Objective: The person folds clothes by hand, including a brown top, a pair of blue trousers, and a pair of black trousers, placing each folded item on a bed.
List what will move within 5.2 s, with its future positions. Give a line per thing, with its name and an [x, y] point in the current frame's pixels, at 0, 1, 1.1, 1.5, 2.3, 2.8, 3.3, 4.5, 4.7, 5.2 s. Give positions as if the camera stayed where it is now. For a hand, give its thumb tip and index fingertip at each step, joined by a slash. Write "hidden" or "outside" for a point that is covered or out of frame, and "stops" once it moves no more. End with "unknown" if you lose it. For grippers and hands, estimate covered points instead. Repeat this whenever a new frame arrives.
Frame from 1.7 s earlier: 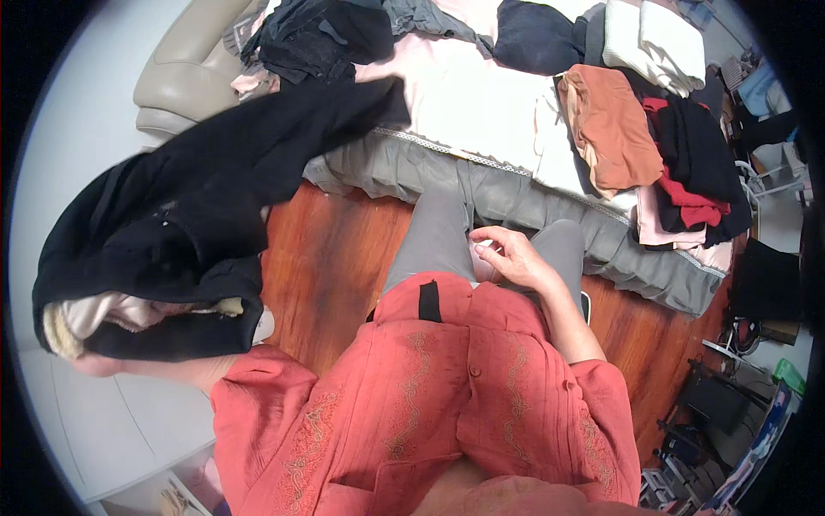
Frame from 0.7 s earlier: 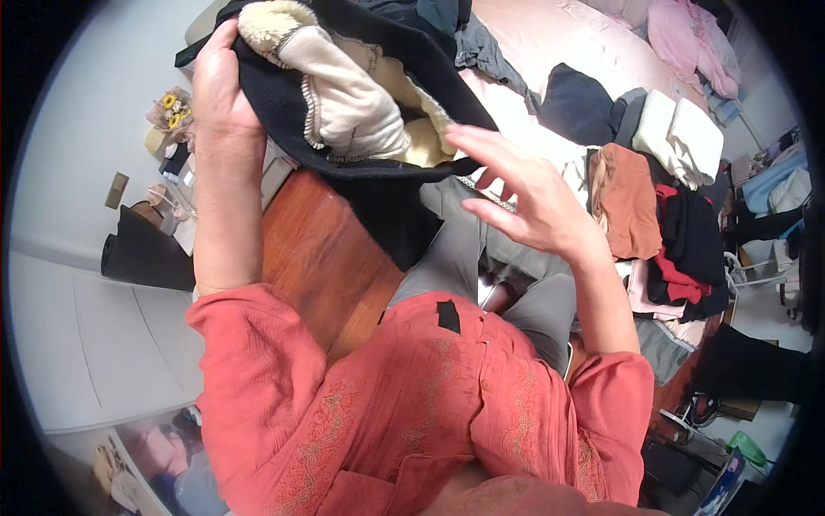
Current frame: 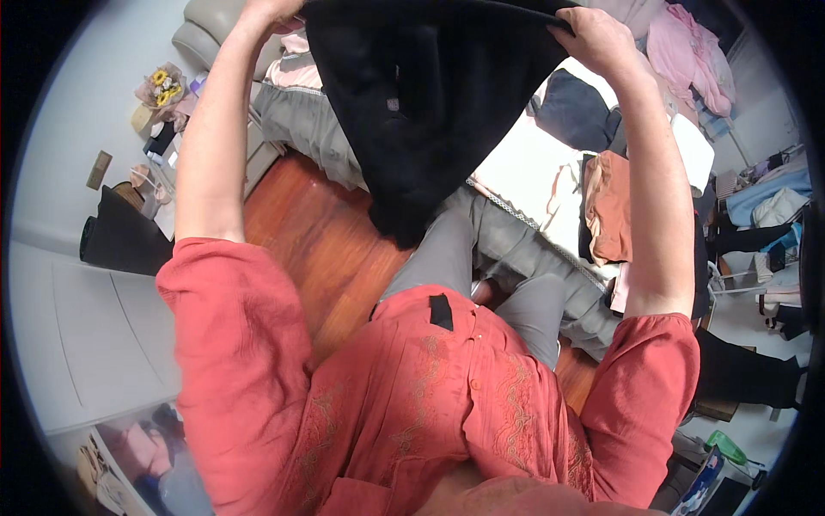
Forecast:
black fleece-lined trousers: [415, 123] [371, 128] [384, 124] [427, 112] [380, 180] [306, 136] [404, 254] [488, 131] [484, 142] [485, 159]
left hand: [290, 2]/outside [216, 40]/[231, 38] [210, 53]/[232, 48] [303, 46]/[342, 40] [318, 202]/[332, 203] [266, 173]/[286, 170] [327, 183]/[347, 185] [441, 180]/[462, 199] [440, 221]/[444, 226] [438, 257]/[435, 241]
right hand: [555, 40]/[563, 28] [546, 49]/[552, 46] [571, 45]/[571, 44] outside [446, 177]/[444, 158] [427, 204]/[420, 183] [507, 303]/[482, 278] [486, 213]/[477, 209] [482, 224]/[475, 222] [487, 241]/[483, 237]

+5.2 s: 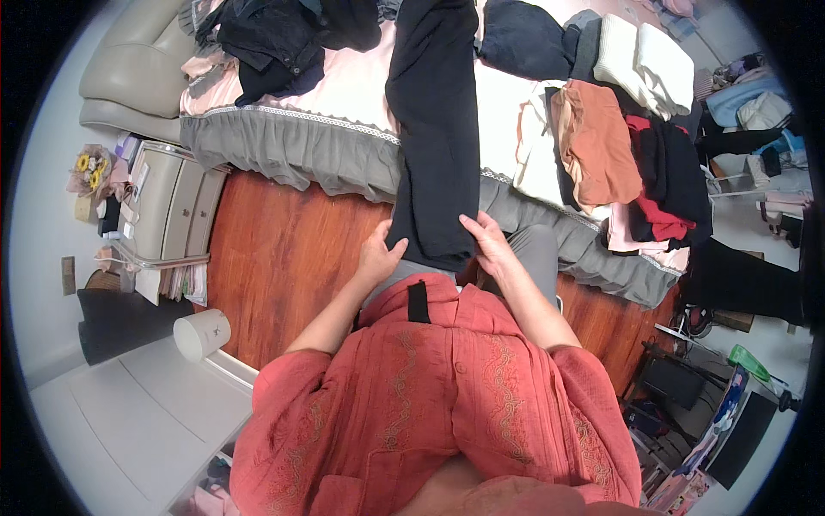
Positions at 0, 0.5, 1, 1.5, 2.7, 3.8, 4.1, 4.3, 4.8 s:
left hand: [412, 246]/[404, 227] [408, 243]/[403, 222] [396, 245]/[401, 219] [373, 200]/[368, 166] [409, 228]/[408, 207] [437, 217]/[435, 196] [448, 222]/[440, 196] [439, 222]/[434, 196] [389, 212]/[390, 184]
right hand: [459, 217]/[455, 210] [435, 241]/[452, 210] [477, 242]/[480, 209] [475, 219]/[467, 193] [434, 250]/[442, 226] [439, 237]/[447, 219] [444, 228]/[449, 215] [445, 227]/[453, 205] [514, 179]/[525, 167]

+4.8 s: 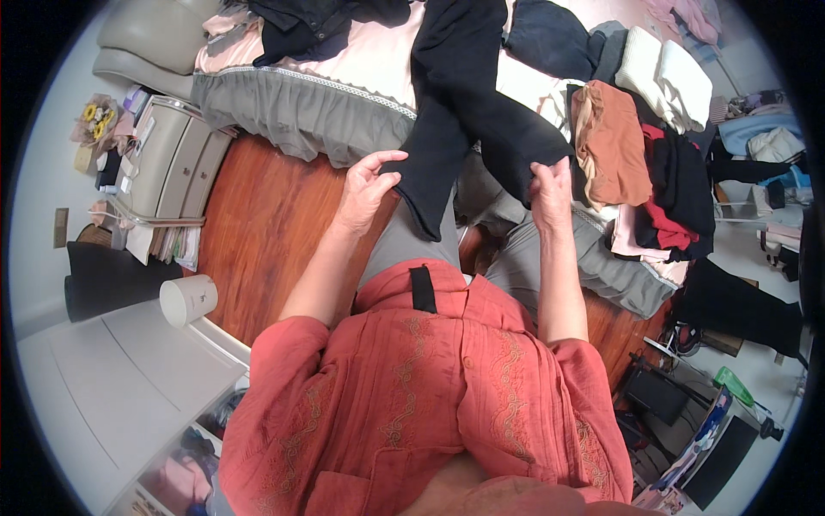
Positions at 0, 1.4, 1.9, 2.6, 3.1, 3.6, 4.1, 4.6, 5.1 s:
black fleece-lined trousers: [459, 93] [454, 91] [455, 90] [450, 100] [449, 98] [449, 74] [455, 74] [456, 82] [458, 101]
left hand: [402, 178]/[405, 152] [441, 202]/[444, 190] [427, 198]/[428, 165] [400, 214]/[409, 206] [399, 232]/[409, 223] [410, 237]/[416, 235] [439, 230]/[449, 218] [436, 243]/[440, 228] [436, 251]/[435, 246]
right hand: [531, 163]/[541, 153] [451, 218]/[455, 191] [486, 184]/[493, 173] [471, 228]/[482, 220] [528, 128]/[540, 140] [640, 59]/[625, 53] [587, 88]/[582, 90] [547, 99]/[545, 91] [428, 229]/[437, 222]

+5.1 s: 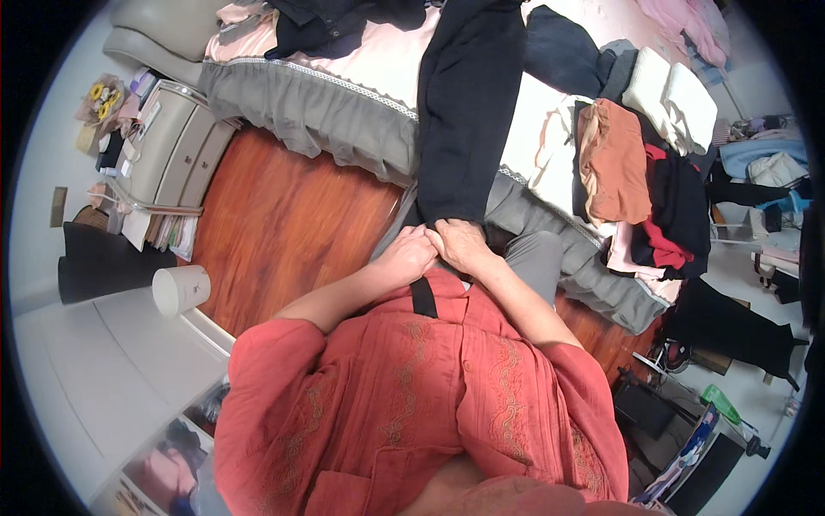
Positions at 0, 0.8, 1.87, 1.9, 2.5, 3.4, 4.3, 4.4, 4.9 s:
black fleece-lined trousers: [467, 110] [466, 110] [465, 108] [465, 108] [464, 107] [465, 107] [465, 104] [463, 104] [450, 125]
left hand: [435, 257]/[434, 252] [435, 205]/[419, 174] [407, 217]/[410, 183] [407, 218]/[409, 184] [404, 218]/[411, 186] [398, 211]/[410, 169] [415, 218]/[426, 207] [411, 226]/[420, 214] [398, 268]/[414, 245]
right hand: [429, 234]/[438, 228] [433, 252]/[426, 228] [434, 245]/[441, 210] [434, 247]/[440, 210] [434, 265]/[434, 230] [455, 240]/[445, 216] [465, 237]/[455, 217] [463, 241]/[451, 222] [456, 268]/[437, 256]

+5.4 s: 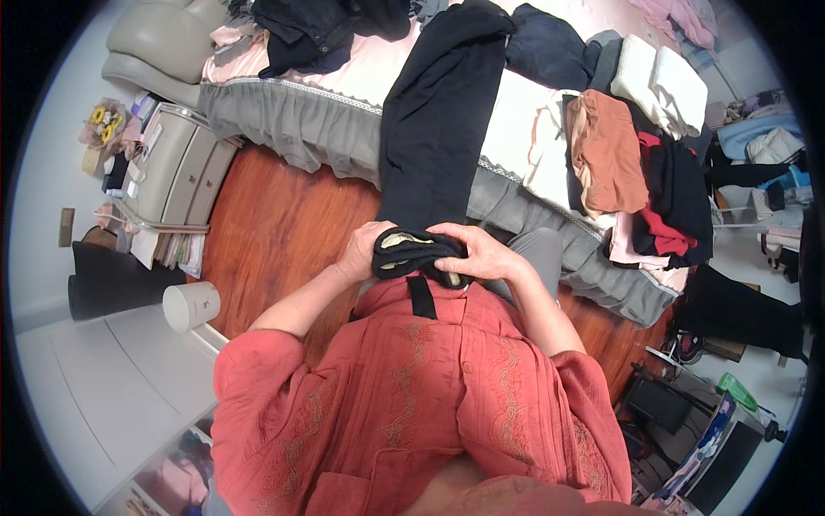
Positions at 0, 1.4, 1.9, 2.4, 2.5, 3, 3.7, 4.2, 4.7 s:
left hand: [401, 253]/[399, 237] [400, 236]/[400, 216] [404, 206]/[405, 196] [400, 183]/[400, 199] [410, 186]/[408, 203] [408, 227]/[402, 204] [411, 193]/[407, 191] [413, 192]/[410, 192] [410, 186]/[395, 187]
right hand: [444, 270]/[428, 239] [452, 252]/[446, 237] [457, 220]/[452, 218] [457, 205]/[452, 214] [460, 206]/[455, 217] [453, 207]/[450, 206] [458, 199]/[452, 201] [457, 207]/[459, 204] [455, 212]/[470, 206]

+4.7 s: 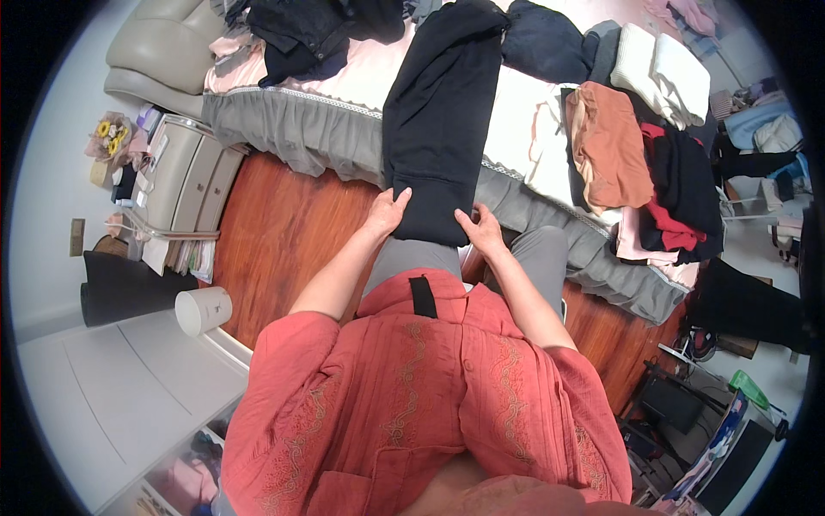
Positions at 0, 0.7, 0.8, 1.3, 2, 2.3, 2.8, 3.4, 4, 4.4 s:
left hand: [407, 189]/[394, 190] [404, 191]/[389, 192] [407, 190]/[389, 191] [400, 189]/[400, 196] [400, 191]/[398, 195] [398, 192]/[400, 197] [391, 198]/[395, 201] [373, 183]/[371, 152] [415, 202]/[412, 173] [406, 197]/[402, 172]
right hand: [453, 213]/[470, 205] [450, 213]/[466, 202] [454, 214]/[470, 201] [443, 225]/[463, 187] [444, 242]/[432, 206] [446, 241]/[433, 206] [448, 231]/[435, 210] stops

